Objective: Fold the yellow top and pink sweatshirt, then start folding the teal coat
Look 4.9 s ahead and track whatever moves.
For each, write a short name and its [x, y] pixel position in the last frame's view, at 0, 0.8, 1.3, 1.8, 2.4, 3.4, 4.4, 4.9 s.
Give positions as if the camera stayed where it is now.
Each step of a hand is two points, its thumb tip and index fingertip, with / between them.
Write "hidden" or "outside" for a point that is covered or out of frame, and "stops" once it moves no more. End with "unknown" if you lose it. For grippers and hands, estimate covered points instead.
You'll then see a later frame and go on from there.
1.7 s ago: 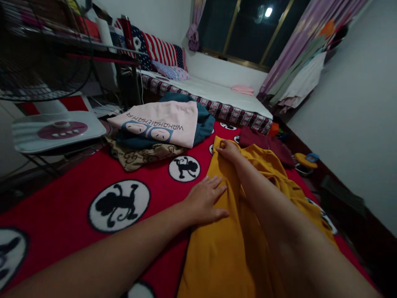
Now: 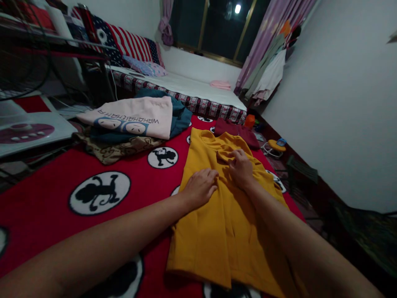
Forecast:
yellow long-sleeved top: [228, 195] [227, 191] [223, 193] [222, 185] [222, 182] [221, 180] [225, 190] [227, 192]
left hand: [215, 186]/[218, 178] [208, 186]/[213, 182] [210, 155]/[212, 151] [210, 159]/[207, 148] [215, 163]/[212, 154] [216, 163]/[210, 151] [215, 164]/[209, 150] unknown
right hand: [230, 160]/[226, 157] [229, 220]/[221, 225] [233, 175]/[226, 175] [226, 144]/[229, 148] [223, 138]/[224, 137] [195, 134]/[198, 129] [253, 170]/[262, 180] [280, 161]/[273, 166]

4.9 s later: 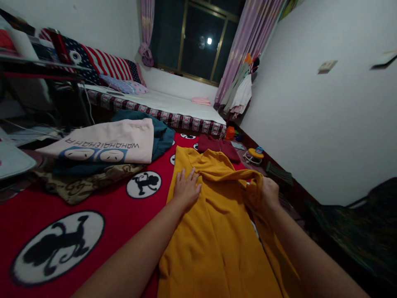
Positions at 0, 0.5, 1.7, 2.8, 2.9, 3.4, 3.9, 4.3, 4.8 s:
yellow long-sleeved top: [214, 212] [213, 213] [203, 199] [204, 200] [203, 200] [204, 213] [214, 214] [210, 216] [207, 213]
right hand: [257, 175]/[252, 180] [250, 156]/[251, 153] unknown

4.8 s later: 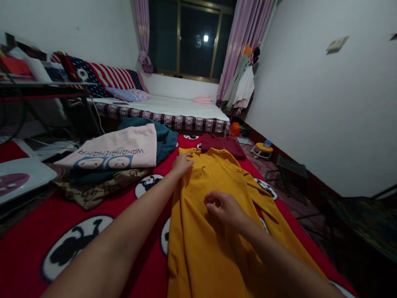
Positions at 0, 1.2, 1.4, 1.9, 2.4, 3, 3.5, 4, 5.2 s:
yellow long-sleeved top: [214, 212] [217, 210] [217, 212] [215, 209] [213, 208] [212, 207] [215, 196] [215, 198] [216, 194]
left hand: [193, 161]/[193, 157] [187, 269]/[197, 266] [195, 288]/[195, 297] [194, 219]/[190, 212] [187, 206]/[190, 204] outside/[202, 243] [196, 153]/[197, 150] [196, 157]/[197, 152] [194, 160]/[196, 162]
right hand: [209, 206]/[204, 201] [236, 254]/[219, 251] [236, 265]/[222, 264] [219, 214]/[215, 216] [217, 214]/[213, 209] [197, 213]/[201, 216] [176, 207]/[179, 187] unknown

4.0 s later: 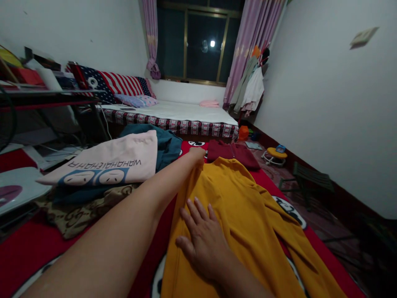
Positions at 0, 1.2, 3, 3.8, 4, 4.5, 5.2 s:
yellow long-sleeved top: [225, 220] [226, 219] [230, 243] [232, 245] [232, 246] [224, 292] [219, 252]
left hand: [202, 168]/[202, 162] [199, 173]/[202, 175] unknown

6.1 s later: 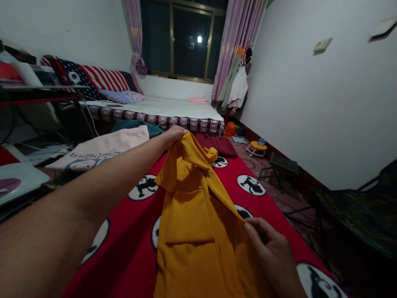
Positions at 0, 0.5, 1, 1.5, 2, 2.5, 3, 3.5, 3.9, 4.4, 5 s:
yellow long-sleeved top: [195, 209] [193, 205] [195, 206] [195, 195] [195, 193] [194, 192] [194, 195] [196, 207] [192, 210] [188, 205] [190, 210]
left hand: [189, 134]/[188, 137] [194, 118]/[193, 123] [202, 175]/[203, 172] [208, 190]/[208, 185] [209, 191]/[208, 186] [209, 190]/[208, 185] [208, 188]/[208, 184] [191, 174]/[195, 171] [186, 178]/[192, 175] [148, 177]/[148, 168] [178, 144]/[167, 148]
right hand: [245, 225]/[242, 226] [226, 238]/[221, 233] [213, 205]/[209, 207] [215, 157]/[212, 147] [207, 143]/[205, 143] [204, 151]/[202, 151] [190, 160]/[192, 155] [200, 191]/[199, 176] [194, 175]/[194, 164] [189, 181]/[194, 168] [205, 171]/[205, 167]

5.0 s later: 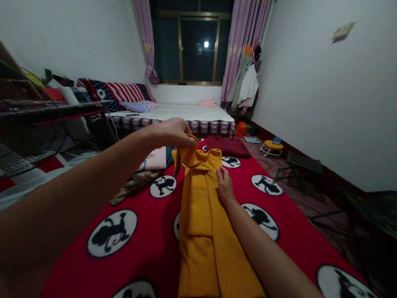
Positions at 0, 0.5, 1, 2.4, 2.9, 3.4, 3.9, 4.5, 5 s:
left hand: [194, 146]/[184, 149] [198, 184]/[200, 184] [199, 177]/[197, 177] [196, 245]/[200, 246] [200, 236]/[201, 238] [199, 209]/[200, 200] [197, 233]/[197, 238] [183, 219]/[195, 207] [173, 262]/[178, 276]
right hand: [218, 170]/[218, 167] [222, 170]/[220, 170] [211, 156]/[212, 161] [241, 246]/[231, 245] [234, 233]/[227, 234] [224, 215]/[223, 208] [227, 233]/[226, 236] [241, 228]/[229, 210] [246, 254]/[237, 260]

